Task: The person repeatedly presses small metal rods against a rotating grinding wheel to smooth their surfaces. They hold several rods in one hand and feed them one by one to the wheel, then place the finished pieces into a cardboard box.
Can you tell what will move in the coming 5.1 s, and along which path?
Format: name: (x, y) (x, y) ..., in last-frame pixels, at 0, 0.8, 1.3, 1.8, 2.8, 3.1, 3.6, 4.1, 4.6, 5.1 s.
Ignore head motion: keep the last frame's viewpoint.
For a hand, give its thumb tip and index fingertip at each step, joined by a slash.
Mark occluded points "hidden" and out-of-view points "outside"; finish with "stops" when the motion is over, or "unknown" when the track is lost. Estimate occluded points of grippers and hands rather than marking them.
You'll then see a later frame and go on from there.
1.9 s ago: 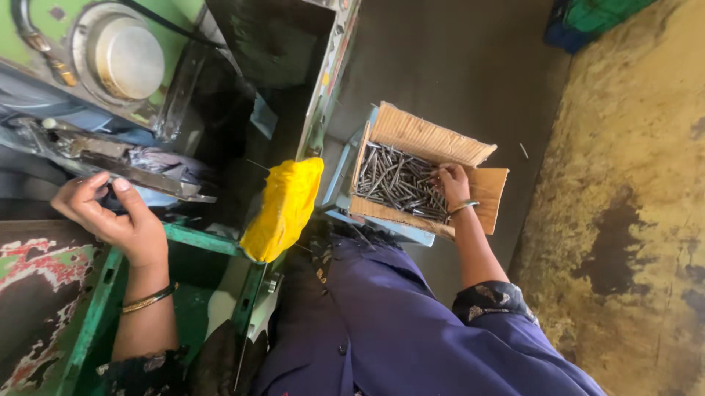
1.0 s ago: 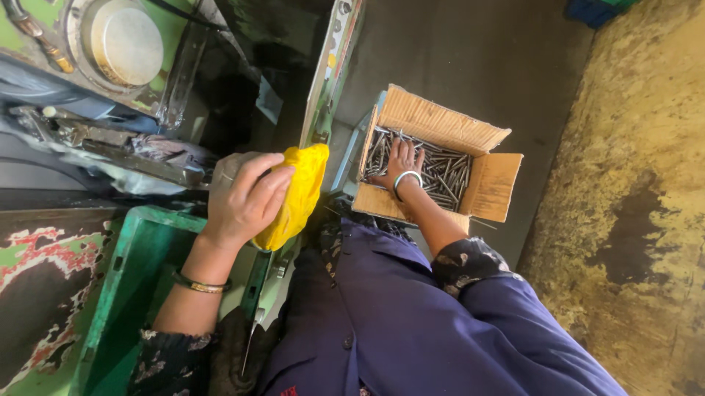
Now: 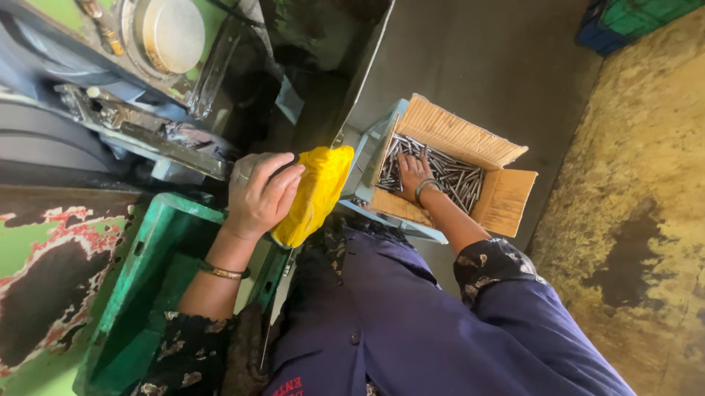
bunch of small metal rods: hidden hidden (408, 159) (416, 146) (429, 147) (425, 159) (436, 157) (430, 176) (369, 192) (283, 148)
left hand: (298, 175)/(298, 166) (298, 166)/(299, 158) (302, 168)/(305, 157) (299, 164)/(299, 154) (301, 167)/(302, 158) (300, 167)/(301, 157) (302, 168)/(302, 159) (303, 169)/(304, 159) (243, 143)/(241, 134) (156, 111)/(105, 87)
right hand: (390, 195)/(399, 145) (391, 185)/(400, 154) (393, 176)/(401, 149) (402, 149)/(413, 130) (409, 143)/(406, 145) (408, 158)/(406, 157) (416, 143)/(412, 144) (415, 166)/(412, 166) (369, 189)/(338, 174) (264, 131)/(266, 131)

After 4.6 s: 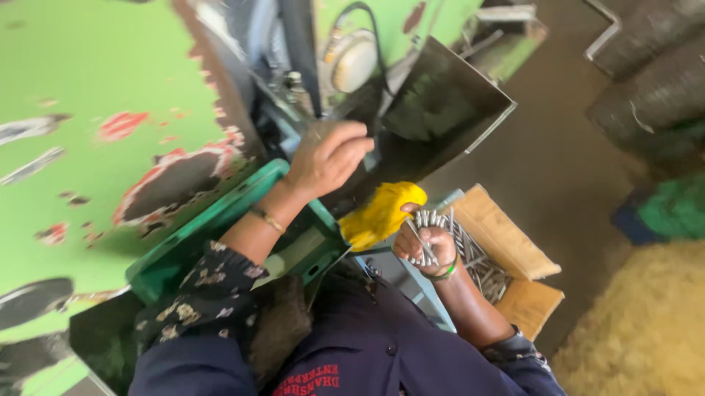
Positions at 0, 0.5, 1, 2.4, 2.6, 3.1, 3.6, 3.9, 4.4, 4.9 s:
bunch of small metal rods: (425, 235) (365, 177) (364, 182) (371, 175) (372, 172) (374, 173) (364, 178) (365, 181) (370, 172) (371, 173)
left hand: (361, 151)/(366, 143) (299, 110)/(276, 81) (326, 146)/(278, 89) (310, 122)/(278, 88) (329, 150)/(275, 89) (308, 125)/(274, 85) (331, 153)/(273, 87) (324, 144)/(276, 87) (328, 150)/(277, 90) (312, 130)/(281, 92)
right hand: (427, 233)/(407, 210) (359, 159)/(359, 159) (359, 165)/(355, 164) (367, 158)/(364, 153) (368, 160)/(369, 147) (376, 154)/(368, 153) (358, 165)/(353, 168) (359, 162)/(355, 164) (366, 162)/(365, 148) (371, 163)/(364, 162)

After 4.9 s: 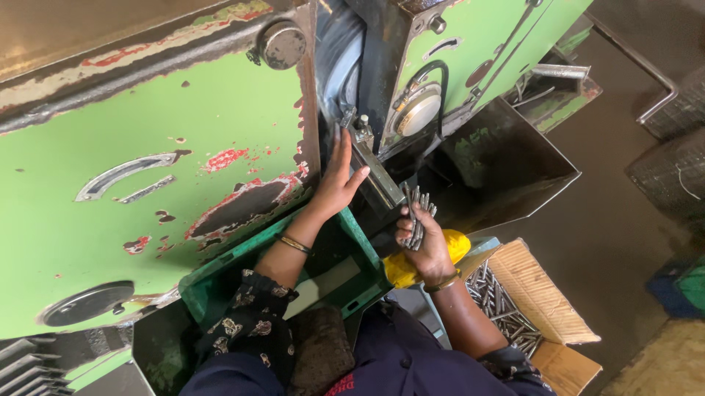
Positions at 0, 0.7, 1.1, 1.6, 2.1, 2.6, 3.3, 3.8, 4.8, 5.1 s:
left hand: (367, 169)/(343, 131) (383, 201)/(342, 130) (374, 189)/(343, 130) (380, 193)/(343, 130) (367, 168)/(344, 128) (382, 199)/(342, 131) (382, 196)/(343, 129) (368, 167)/(345, 127) (377, 177)/(343, 128) (381, 193)/(343, 130)
right hand: (420, 208)/(412, 206) (409, 215)/(404, 214) (411, 205)/(404, 205) (413, 207)/(408, 202) (424, 208)/(410, 193) (407, 216)/(402, 200) (414, 206)/(413, 190) (417, 206)/(416, 206) (417, 203)/(413, 192) (417, 203)/(412, 190)

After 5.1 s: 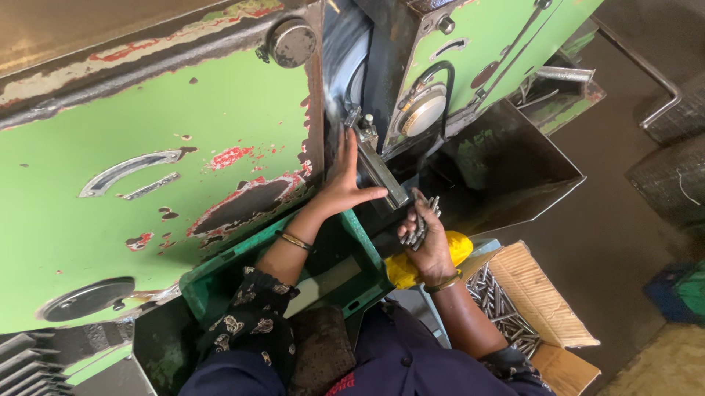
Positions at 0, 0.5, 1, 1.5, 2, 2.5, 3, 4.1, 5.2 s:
left hand: (384, 194)/(347, 130) (372, 171)/(348, 129) (384, 194)/(346, 129) (380, 179)/(347, 128) (378, 184)/(346, 128) (373, 172)/(348, 129) (376, 177)/(348, 128) (375, 177)/(349, 131) (367, 164)/(348, 128)
right hand: (420, 204)/(415, 191) (416, 208)/(416, 205) (411, 211)/(404, 212) (418, 203)/(413, 194) (416, 209)/(408, 199) (410, 211)/(407, 214) (416, 205)/(413, 203) (421, 202)/(410, 195) (423, 203)/(416, 189)

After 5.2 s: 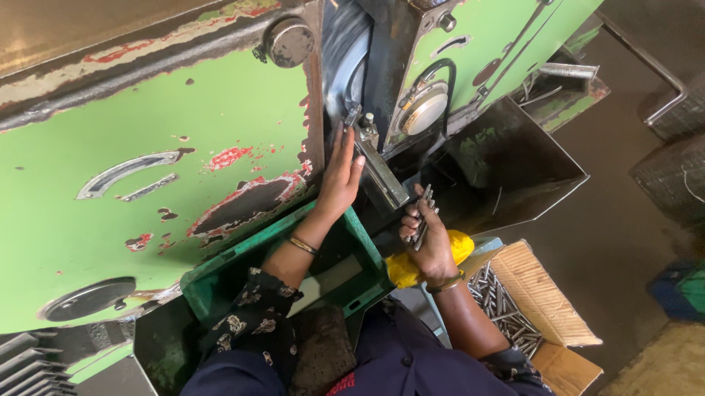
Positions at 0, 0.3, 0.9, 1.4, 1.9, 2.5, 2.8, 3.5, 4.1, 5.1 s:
left hand: (367, 162)/(348, 126) (386, 198)/(347, 127) (374, 173)/(348, 128) (386, 195)/(347, 127) (378, 171)/(347, 127) (379, 181)/(348, 128) (374, 173)/(348, 129) (378, 180)/(347, 127) (387, 200)/(346, 126) (385, 196)/(346, 128)
right hand: (423, 202)/(417, 187) (420, 206)/(414, 185) (413, 218)/(404, 189) (417, 207)/(402, 194) (419, 202)/(418, 189) (427, 199)/(413, 190) (424, 210)/(411, 188) (422, 200)/(410, 193) (431, 201)/(424, 194) (414, 211)/(403, 193)

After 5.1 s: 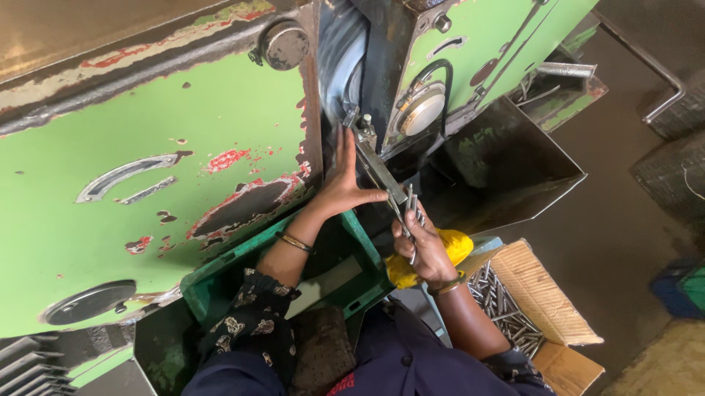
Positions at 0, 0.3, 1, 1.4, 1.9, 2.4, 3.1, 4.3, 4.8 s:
left hand: (384, 197)/(345, 129) (383, 192)/(345, 130) (373, 172)/(347, 130) (375, 172)/(347, 129) (367, 163)/(346, 127) (371, 170)/(347, 126) (376, 175)/(346, 127) (370, 167)/(348, 128) (384, 198)/(344, 129)
right hand: (413, 212)/(402, 193) (417, 203)/(403, 192) (400, 217)/(407, 188) (400, 214)/(406, 188) (415, 204)/(408, 195) (423, 205)/(411, 190) (416, 205)/(403, 192) (424, 202)/(413, 189) (417, 208)/(403, 191)

